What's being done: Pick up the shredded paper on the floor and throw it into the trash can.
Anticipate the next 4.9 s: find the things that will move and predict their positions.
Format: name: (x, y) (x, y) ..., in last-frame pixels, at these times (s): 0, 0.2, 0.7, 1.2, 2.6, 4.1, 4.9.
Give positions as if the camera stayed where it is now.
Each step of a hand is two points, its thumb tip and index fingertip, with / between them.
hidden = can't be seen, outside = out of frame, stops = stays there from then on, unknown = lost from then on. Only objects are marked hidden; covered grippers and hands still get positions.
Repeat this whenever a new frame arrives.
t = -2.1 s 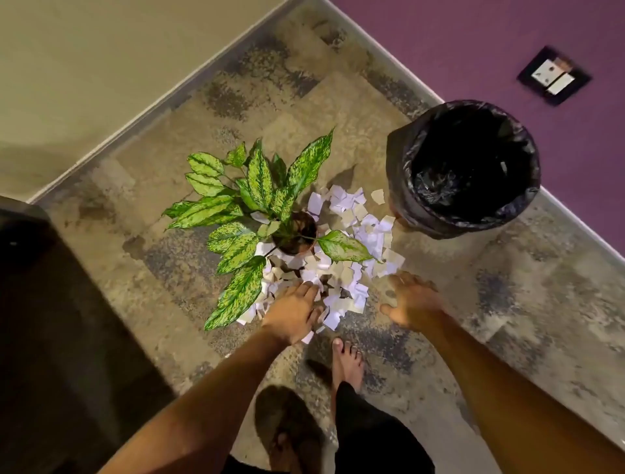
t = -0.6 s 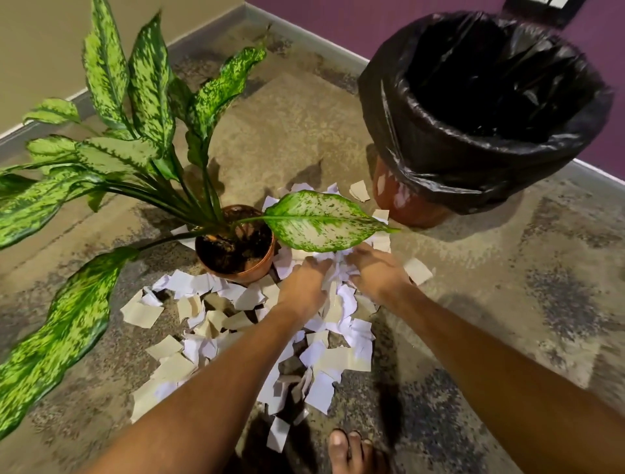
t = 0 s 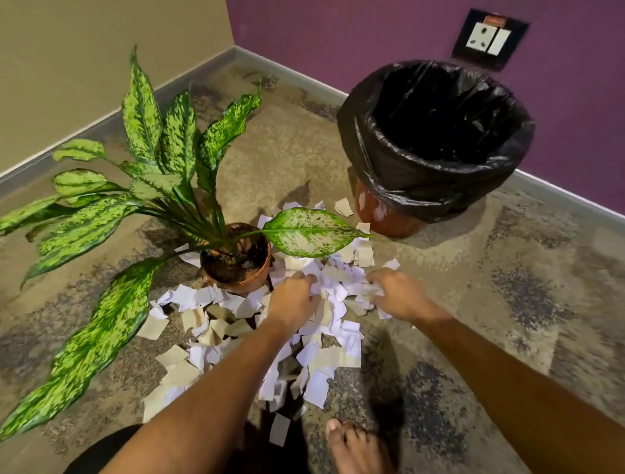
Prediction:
pile of torn paper scraps: (332, 298) (340, 305) (340, 300) (279, 310) (279, 310) (302, 295) (374, 274)
handful of paper scraps: hidden hidden (350, 295) (426, 233) hidden hidden hidden
handful of paper scraps: hidden hidden hidden hidden hidden (324, 313) (487, 115)
left hand: (318, 300)/(314, 282) (323, 325)/(321, 287) (326, 302)/(332, 278) (421, 241)/(418, 201) (354, 318)/(357, 291) (311, 317)/(318, 305) (467, 128)/(466, 131)
right hand: (371, 303)/(365, 276) (374, 331)/(363, 287) (379, 304)/(366, 298) (451, 232)/(441, 235) (382, 253)/(379, 246) (352, 321)/(340, 314) (520, 119)/(502, 118)

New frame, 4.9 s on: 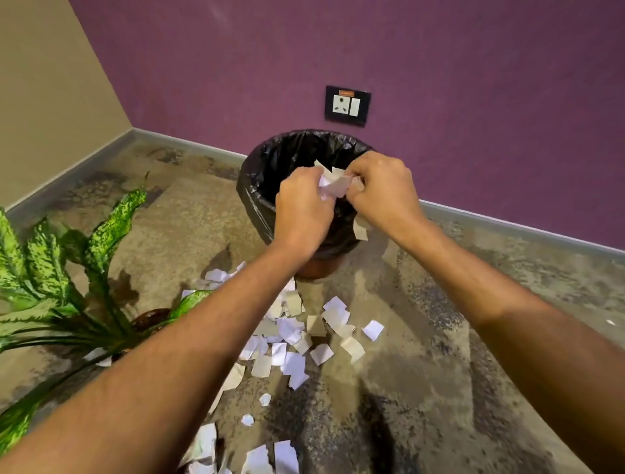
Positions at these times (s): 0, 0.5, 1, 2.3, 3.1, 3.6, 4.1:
pile of torn paper scraps: (278, 342) (278, 342) (278, 342) hidden hidden (191, 449) (203, 429)
handful of paper scraps: (336, 182) (322, 186) hidden hidden hidden hidden hidden
left hand: (324, 194)/(324, 197) (323, 164)/(293, 148) (311, 234)/(305, 214) unknown
right hand: (360, 181)/(349, 181) (337, 161)/(335, 150) (324, 231)/(309, 219) unknown

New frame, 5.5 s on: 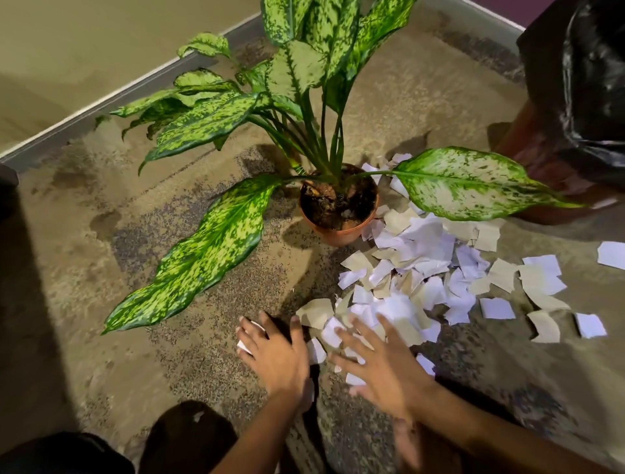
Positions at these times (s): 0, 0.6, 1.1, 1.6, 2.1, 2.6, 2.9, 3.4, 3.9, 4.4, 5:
pile of torn paper scraps: (410, 279) (438, 263) (442, 271) (444, 268) (431, 261) (431, 261) (431, 261) (455, 268) (475, 241) (489, 226) (493, 234)
handful of paper scraps: hidden hidden hidden hidden hidden hidden hidden hidden hidden (499, 257) outside
left hand: (296, 317)/(262, 312) (366, 275)/(349, 256) (316, 290)/(306, 271) (290, 324)/(272, 302) (223, 424)/(190, 398) (200, 430)/(198, 400) (258, 360)/(261, 343) (395, 317)/(406, 291) (443, 311)/(451, 254) (505, 268)/(505, 260) outside
right hand: (358, 389)/(339, 351) (367, 341)/(373, 296) (347, 360)/(339, 345) (353, 342)/(348, 307) (309, 378)/(293, 350) (338, 368)/(328, 357) (359, 349)/(341, 341) (425, 370)/(425, 310) (463, 321)/(458, 269) (527, 297)/(515, 270) outside

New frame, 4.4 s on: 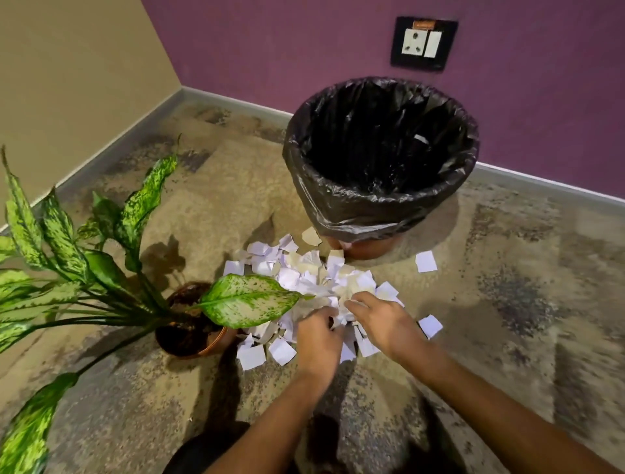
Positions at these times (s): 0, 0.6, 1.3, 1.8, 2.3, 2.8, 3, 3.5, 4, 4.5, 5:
pile of torn paper scraps: (317, 293) (323, 298) (323, 298) (323, 298) (323, 298) (327, 311) (327, 308) (323, 308) (326, 316) (334, 337) (334, 337)
handful of paper scraps: (339, 311) (392, 196) (412, 136) (365, 186) hidden hidden hidden hidden hidden hidden hidden
handful of paper scraps: hidden hidden hidden hidden hidden hidden hidden (330, 297) (335, 308) (382, 222) (375, 149)
left hand: (341, 321)/(341, 314) (398, 191)/(390, 184) (412, 124)/(415, 104) (420, 132)/(429, 102) (395, 217)/(399, 180) (333, 331)/(325, 291) (330, 332)/(312, 286) (311, 319)/(315, 303) (304, 317)/(317, 305) (363, 221)/(369, 204) (346, 138)/(358, 140)
right hand: (373, 331)/(355, 314) (412, 199)/(403, 189) (407, 134)/(393, 114) (419, 127)/(411, 110) (405, 174)/(397, 161) (368, 345)/(363, 296) (359, 345)/(354, 293) (371, 315)/(356, 309) (372, 318)/(357, 316) (419, 229)/(402, 225) (418, 152)/(402, 146)

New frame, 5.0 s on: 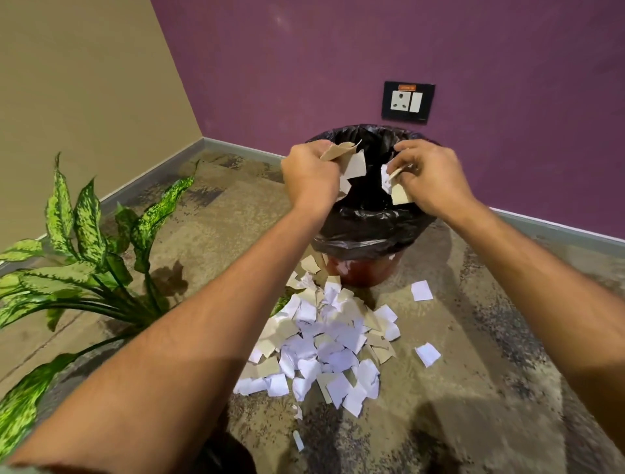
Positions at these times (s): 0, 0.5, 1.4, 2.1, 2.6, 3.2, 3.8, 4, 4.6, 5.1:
handful of paper scraps: hidden hidden hidden hidden hidden (355, 322) (384, 196) (375, 173) (377, 196) hidden
left hand: (338, 159)/(347, 158) (344, 153)/(349, 162) (409, 310)/(421, 294) (336, 399)/(342, 329) (327, 370)/(342, 333) (324, 338)/(343, 321) (339, 198)/(344, 179) (325, 191)/(330, 173) (348, 188)/(345, 143) (382, 349)/(389, 316)
right hand: (402, 175)/(387, 170) (381, 170)/(376, 154) (410, 307)/(416, 288) (418, 369)/(418, 326) (367, 359)/(366, 305) (386, 325)/(375, 305) (404, 187)/(392, 175) (407, 154)/(389, 148) (390, 167)/(373, 151) (438, 272)/(428, 264)

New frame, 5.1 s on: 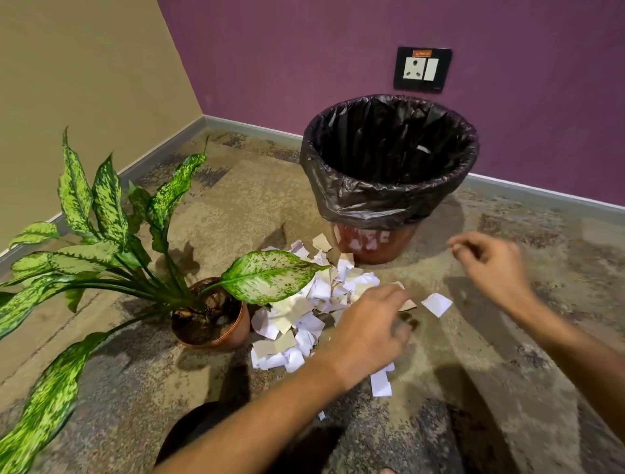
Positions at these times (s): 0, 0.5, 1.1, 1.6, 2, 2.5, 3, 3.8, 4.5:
pile of torn paper scraps: (317, 303) (328, 308) (324, 305) (327, 309) (329, 299) (344, 306) (344, 306) (324, 293) (320, 302)
handful of paper scraps: hidden hidden hidden (335, 340) (356, 297) (392, 154) (361, 126) hidden hidden
left hand: (405, 322)/(411, 289) (324, 411)/(300, 332) (314, 368)/(316, 326) (304, 351)/(315, 344) (337, 304)/(344, 301) (377, 176)/(385, 179) (353, 148)/(358, 144) (364, 333)/(353, 298) (330, 369)/(295, 322)
right hand: (459, 245)/(448, 238) (399, 336)/(422, 295) (378, 386)/(345, 320) (365, 347)/(346, 337) (375, 302)/(368, 296) (413, 157)/(411, 147) (410, 157)/(393, 139) (390, 308)/(388, 280) (353, 341)/(347, 282)

